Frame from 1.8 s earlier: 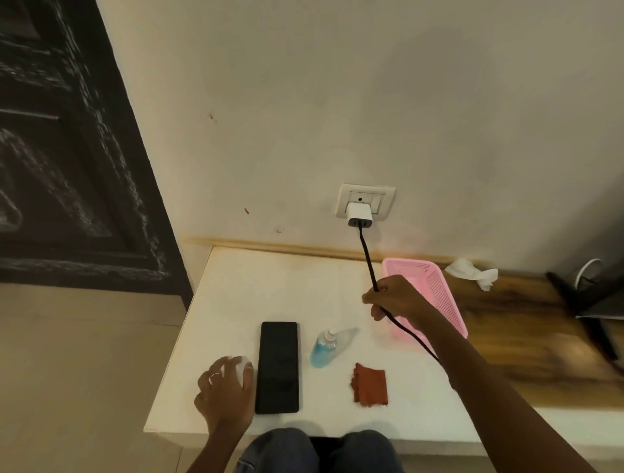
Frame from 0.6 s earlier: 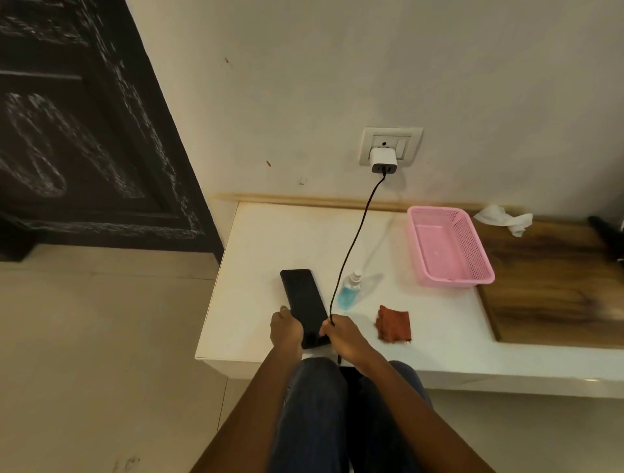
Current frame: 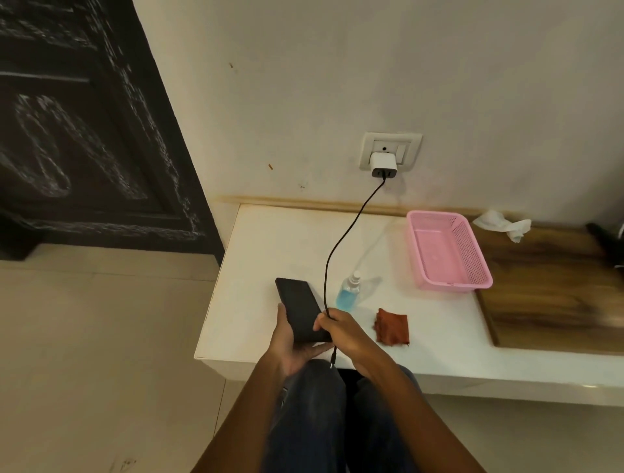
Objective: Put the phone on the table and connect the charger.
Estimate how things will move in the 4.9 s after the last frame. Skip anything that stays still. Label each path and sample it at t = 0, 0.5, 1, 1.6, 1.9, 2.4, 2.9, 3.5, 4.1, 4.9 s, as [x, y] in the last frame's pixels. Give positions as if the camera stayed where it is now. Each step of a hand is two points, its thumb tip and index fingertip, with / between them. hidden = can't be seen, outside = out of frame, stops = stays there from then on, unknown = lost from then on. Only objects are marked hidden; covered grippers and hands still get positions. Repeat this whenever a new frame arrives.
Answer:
black smartphone: [302, 310] [302, 296] [311, 286] [323, 282] [323, 283] [314, 258] [308, 250] [314, 249] [318, 256] [307, 258]
black charging cable: [329, 260] [360, 275] [381, 239] [371, 229] [364, 235] [340, 235] [335, 231] [329, 228] [327, 233] [327, 242]
left hand: [285, 304]/[318, 310] [287, 280]/[315, 287] [295, 264]/[328, 278] [311, 262]/[339, 282] [313, 263]/[336, 281] [291, 240]/[330, 244] [286, 239]/[329, 238] [291, 237]/[336, 239] [296, 240]/[337, 244] [283, 243]/[327, 247]
right hand: [319, 317]/[313, 326] [338, 338]/[339, 352] [359, 297]/[360, 289] [363, 277]/[356, 273] [363, 282]/[356, 281] [356, 282]/[360, 291] [343, 285]/[351, 293] [387, 174]/[402, 176] [375, 165]/[394, 173] [393, 170]/[393, 182]

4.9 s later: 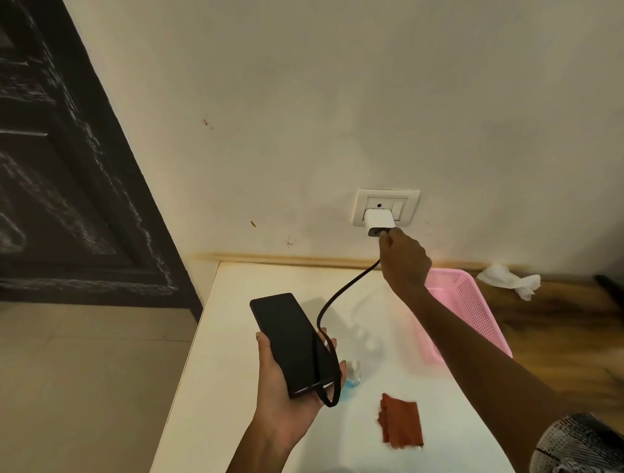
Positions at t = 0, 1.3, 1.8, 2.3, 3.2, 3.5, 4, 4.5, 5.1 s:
black smartphone: [294, 342] [282, 344] [290, 343] [294, 346] [295, 327] [301, 316] [314, 308] [312, 317] [308, 321]
black charging cable: [319, 320] [315, 315] [359, 324] [399, 337] [437, 351] [448, 345] [469, 322] [459, 300] [448, 286]
left hand: [265, 327]/[319, 329] [254, 329]/[310, 332] [260, 328]/[311, 323] [266, 328]/[318, 326] [271, 316]/[317, 306] [276, 309]/[308, 296] [292, 314]/[311, 302] [301, 322]/[306, 310] [302, 333]/[306, 329]
right hand: [390, 231]/[392, 242] [328, 282]/[330, 300] [350, 295]/[347, 298] [389, 302]/[382, 302] [414, 334]/[422, 341] [424, 339]/[430, 341] [454, 324]/[458, 318] [439, 311]/[441, 311] [426, 295]/[428, 295]

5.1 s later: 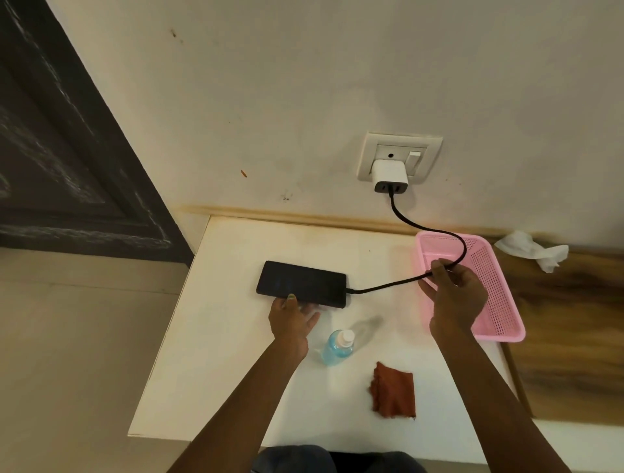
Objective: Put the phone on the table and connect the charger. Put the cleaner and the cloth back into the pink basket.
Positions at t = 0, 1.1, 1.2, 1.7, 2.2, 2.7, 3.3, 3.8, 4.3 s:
black charging cable: [463, 254] [449, 263] stops
small spray bottle of blue cleaner: [338, 347] [338, 347] [338, 347] [338, 347] [334, 345] [335, 347] [412, 336] [476, 272] [460, 261]
small rust-red cloth: [393, 391] [393, 391] [393, 391] [407, 380] [467, 306] [446, 317] [458, 319] stops
left hand: [294, 296]/[300, 292] [307, 346]/[314, 331] [313, 357]/[314, 334] [342, 364]/[320, 328] [349, 360]/[323, 333] [346, 359]/[323, 336] [385, 363]/[359, 320] [373, 372]/[348, 325] [372, 373]/[348, 325]
right hand: [436, 263]/[438, 263] [408, 368]/[414, 357] [402, 380]/[415, 369] [413, 374]/[419, 376] [479, 304]/[477, 301] [458, 322]/[452, 319] [399, 347]/[418, 325] [464, 274]/[486, 262] [454, 262]/[474, 247]

